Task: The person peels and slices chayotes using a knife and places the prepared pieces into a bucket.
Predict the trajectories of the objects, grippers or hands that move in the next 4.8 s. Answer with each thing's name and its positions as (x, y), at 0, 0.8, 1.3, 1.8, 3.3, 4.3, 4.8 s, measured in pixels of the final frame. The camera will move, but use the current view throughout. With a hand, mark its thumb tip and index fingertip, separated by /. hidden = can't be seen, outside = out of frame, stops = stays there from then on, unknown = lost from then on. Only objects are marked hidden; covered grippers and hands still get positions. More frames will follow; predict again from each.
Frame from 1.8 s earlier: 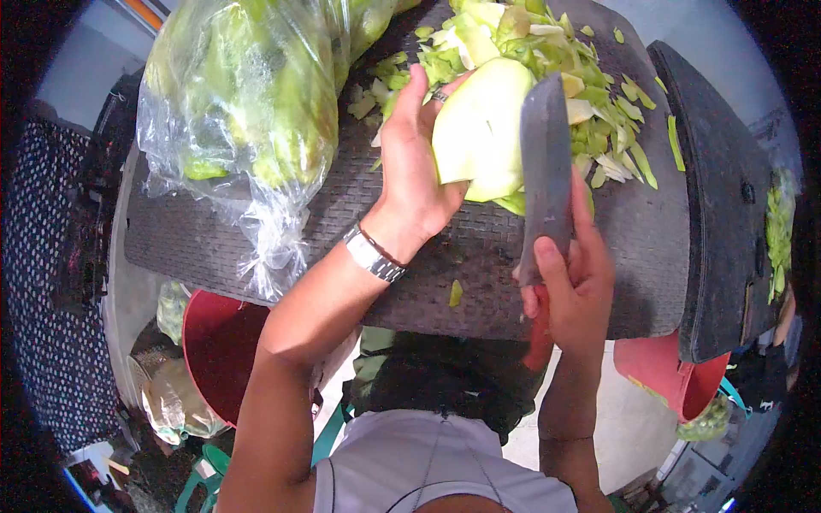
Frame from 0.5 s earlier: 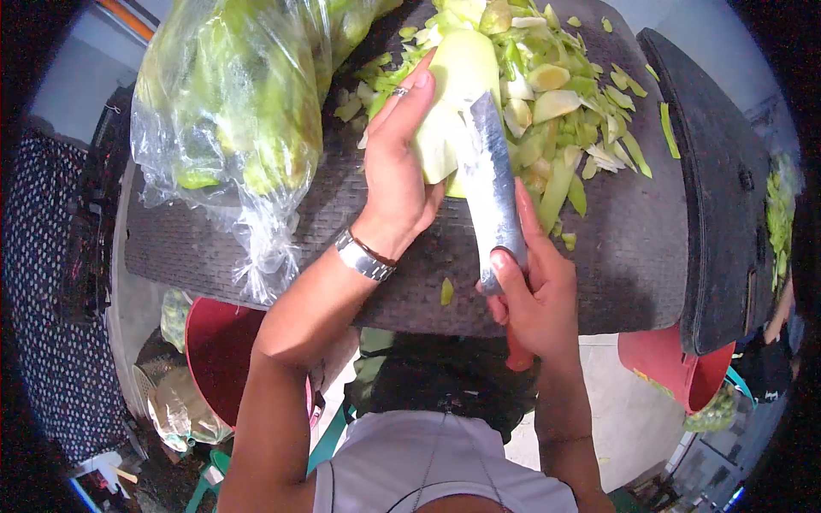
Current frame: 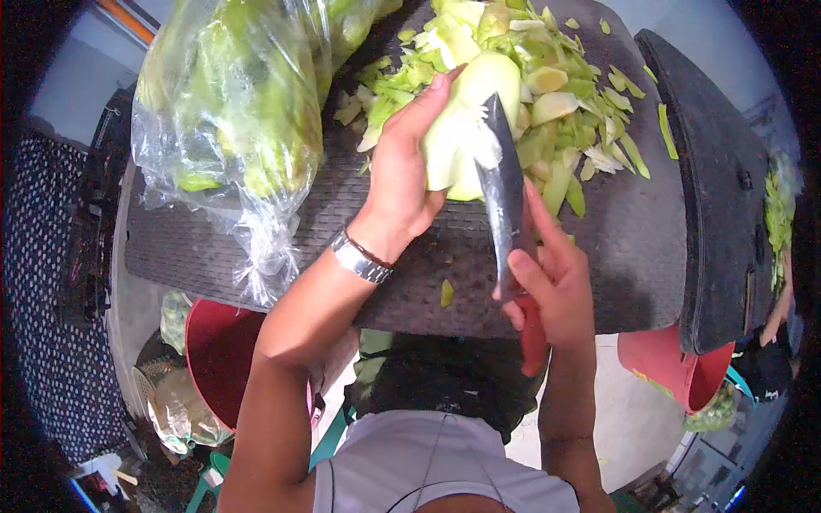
large knife with red handle: (511, 224) (545, 83) (548, 80) (521, 94) (585, 96) (563, 94) (573, 83)
peeled chayote half: (470, 122) (470, 133) (472, 135) (466, 135) (135, 246) hidden hidden
peeled chayote half: (464, 191) (464, 191) (464, 191) (464, 191) (464, 191) (464, 191) (484, 169)
left hand: (433, 74)/(480, 77) (443, 84)/(480, 87) (449, 89)/(482, 96) (449, 91)/(480, 98) (135, 259)/(153, 216) (201, 322)/(201, 328) (463, 227)/(472, 125)
right hand: (510, 257)/(523, 191) (497, 105)/(557, 58) (510, 96)/(547, 81) (488, 121)/(507, 109) (564, 104)/(578, 101) (556, 114)/(567, 91) (566, 108)/(565, 79)

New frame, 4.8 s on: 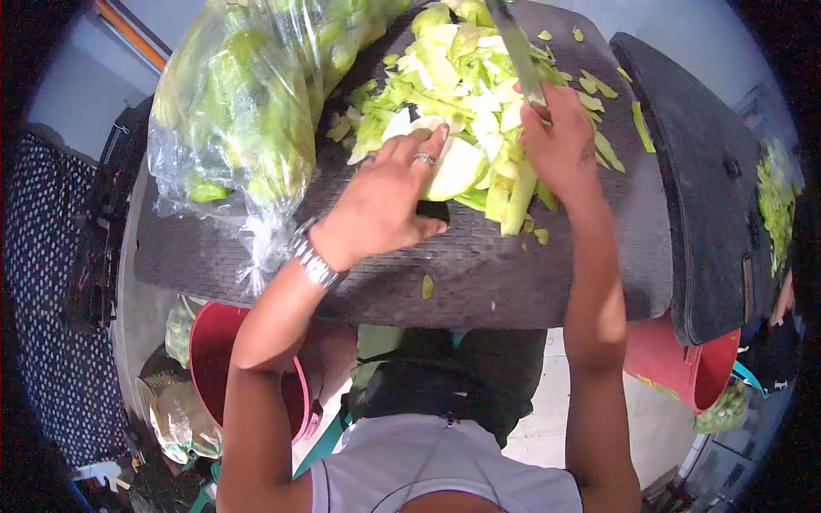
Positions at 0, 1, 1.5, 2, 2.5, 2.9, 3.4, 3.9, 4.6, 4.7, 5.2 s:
large knife with red handle: (531, 87) (440, 139) (430, 161) (453, 137) (494, 116) (467, 113) (427, 158) (486, 107) (519, 95) (522, 91) (500, 165)
peeled chayote half: (446, 167) (435, 205) (436, 200) (434, 210) (419, 177) (421, 170) (440, 190) (430, 179) (405, 101) (406, 105) (398, 135)
left hand: (438, 225)/(440, 133) (449, 164)/(450, 136) (444, 176)/(438, 143) (458, 211)/(465, 161) (434, 170)/(439, 136) (438, 161)/(440, 132) (448, 187)/(441, 148) (459, 176)/(442, 148) (389, 125)/(404, 104) (394, 128)/(415, 107) (347, 96)/(417, 89)
right hand: (526, 111)/(524, 85) (433, 173)/(477, 118) (420, 196)/(460, 114) (450, 169)/(474, 108) (505, 109)/(530, 108) (456, 135)/(490, 131) (424, 186)/(458, 127) (479, 130)/(514, 118) (531, 82)/(527, 114) (532, 84)/(518, 119) (489, 179)/(503, 117)

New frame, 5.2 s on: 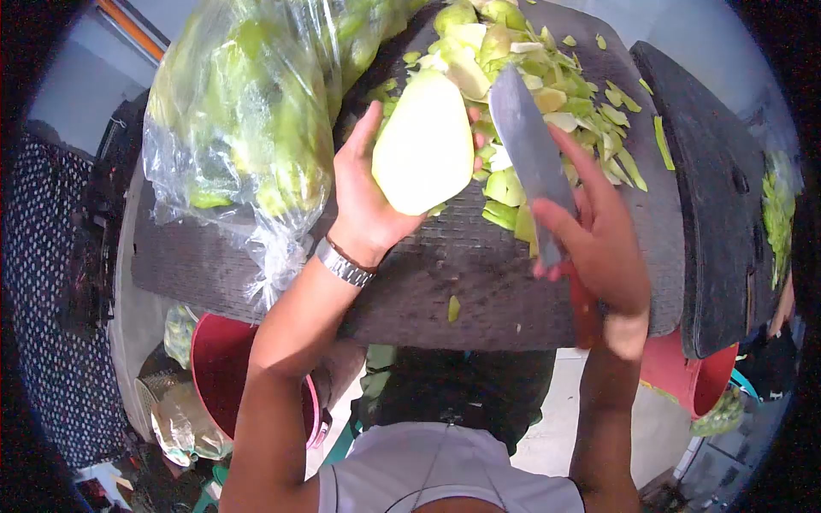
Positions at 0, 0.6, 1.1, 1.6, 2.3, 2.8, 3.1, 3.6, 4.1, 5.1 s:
large knife with red handle: (545, 192) (519, 264) (514, 274) (508, 263) (502, 250) (503, 249) (507, 250) (509, 250) (506, 258) (487, 241)
peeled chayote half: (425, 144) (436, 144) (443, 154) (445, 150) (443, 149) (448, 151) (446, 154) (446, 148) (434, 138) (442, 148)
left hand: (377, 101)/(455, 97) (387, 107)/(442, 101) (409, 107)/(456, 97) (401, 113)/(442, 93) (401, 115)/(435, 94) (414, 115)/(450, 103) (419, 114)/(459, 109) (417, 111)/(449, 102) (400, 98)/(436, 89) (396, 109)/(442, 108)
right hand: (536, 210)/(548, 138) (518, 289)/(533, 214) (518, 305)/(524, 226) (513, 292)/(519, 215) (502, 283)/(509, 207) (504, 275)/(506, 197) (510, 275)/(511, 198) (514, 280)/(512, 203) (517, 282)/(515, 205) (478, 258)/(503, 186)

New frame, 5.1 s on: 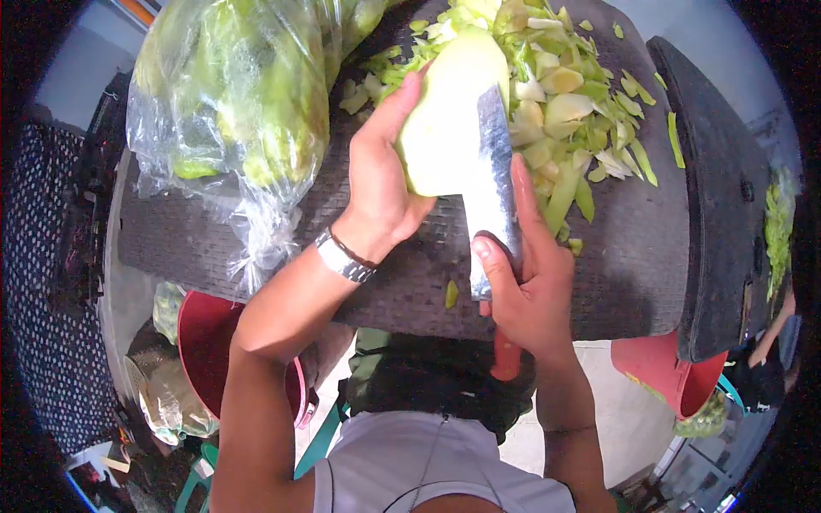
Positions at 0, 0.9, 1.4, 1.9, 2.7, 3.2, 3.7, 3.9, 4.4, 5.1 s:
large knife with red handle: (495, 224) (549, 201) (424, 212) (409, 207) (413, 222) (407, 231) (407, 230) (411, 232) (489, 190) (467, 216)
peeled chayote half: (452, 118) (428, 99) (426, 106) (415, 110) (410, 154) (424, 180) (419, 193) (421, 198) (459, 186) (442, 191)
left hand: (402, 71)/(454, 74) (374, 59)/(448, 47) (357, 67)/(448, 56) (325, 72)/(436, 58) (333, 163)/(420, 105) (300, 162)/(423, 104) (319, 180)/(411, 129) (312, 199)/(408, 131) (532, 311)/(444, 118) (491, 286)/(473, 124)
right hand: (484, 243)/(516, 166) (528, 242)/(547, 175) (419, 272)/(459, 244) (405, 268)/(452, 247) (422, 275)/(470, 232) (437, 272)/(499, 191) (439, 274)/(493, 195) (441, 274)/(496, 198) (512, 239)/(489, 231) (528, 246)/(496, 223)

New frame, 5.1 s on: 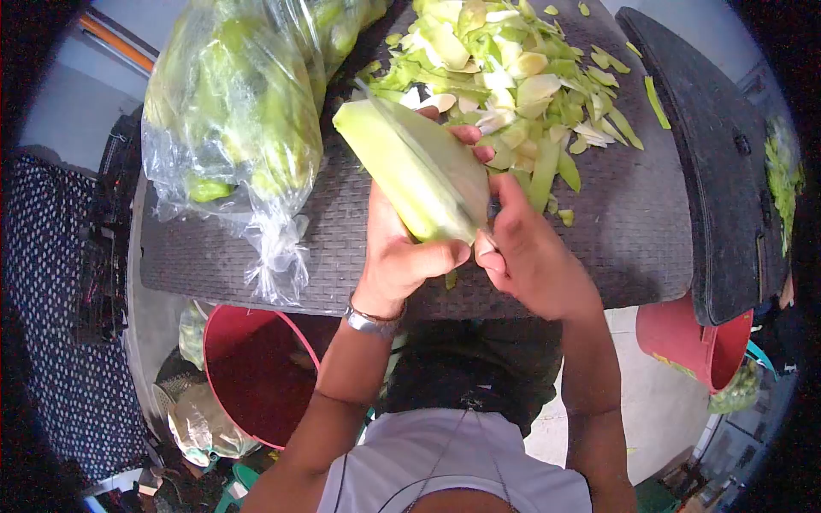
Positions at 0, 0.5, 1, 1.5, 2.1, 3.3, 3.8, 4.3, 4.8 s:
large knife with red handle: (443, 192) (495, 205) (489, 211) (479, 213) (481, 213) (495, 226) (529, 160) (418, 235) (398, 237)
peeled chayote half: (410, 169) (415, 167) (420, 166) (423, 163) (429, 165) (443, 165) (425, 168) (397, 158) (388, 172)
left hand: (464, 245)/(433, 111) (357, 138)/(410, 121) (369, 142)/(415, 125) (372, 135)/(420, 123) (377, 136)/(427, 124) (422, 142)/(426, 113) (369, 145)/(432, 119) (321, 166)/(393, 112) (310, 205)/(368, 123)
right hand: (495, 206)/(475, 199) (507, 216)/(490, 224) (493, 216)/(487, 221) (476, 237)/(486, 234) (470, 234)/(474, 231) (496, 189)/(480, 236) (540, 191)/(542, 150) (421, 288)/(471, 267) (416, 277)/(471, 193)

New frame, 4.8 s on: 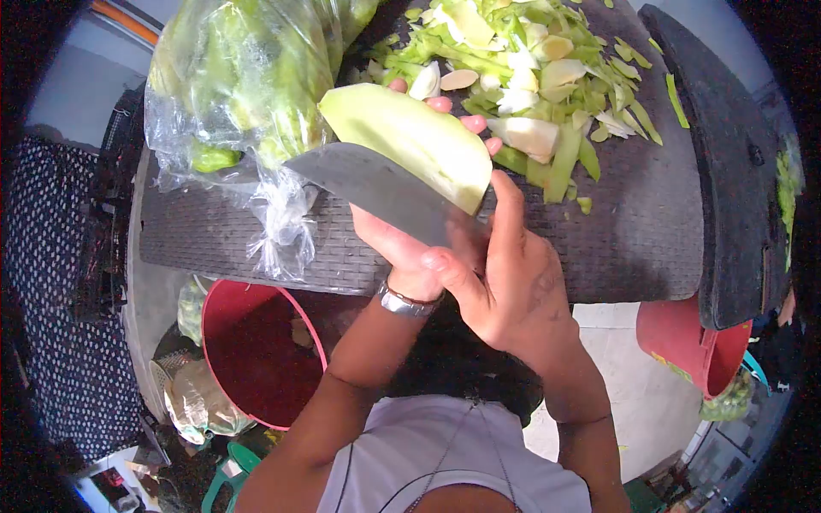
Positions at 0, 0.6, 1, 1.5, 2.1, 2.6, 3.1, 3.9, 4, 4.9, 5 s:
large knife with red handle: (417, 212) (410, 226) (416, 227) (409, 241) (411, 238) (412, 236) (420, 231) (541, 141) (560, 127) (575, 61) (572, 61)
peeled chayote half: (410, 141) (410, 146) (415, 150) (416, 156) (419, 156) (428, 151) (443, 152) (425, 167) (427, 166) (190, 295) (195, 304)
left hand: (323, 172)/(391, 90) (320, 165)/(388, 82) (331, 182)/(399, 94) (318, 164)/(394, 82) (322, 173)/(403, 89) (338, 172)/(419, 93) (374, 152)/(452, 98) (355, 137)/(435, 107) (368, 126)/(440, 106) (164, 292)/(184, 271) (179, 296)/(188, 286)
right hand: (435, 255)/(496, 170) (437, 265)/(496, 176) (445, 263)/(495, 182) (443, 283)/(507, 177) (445, 276)/(498, 188) (449, 278)/(506, 195) (447, 272)/(511, 198) (543, 186)/(546, 184) (567, 150)/(572, 146) (582, 61)/(584, 80) (579, 62)/(582, 78)

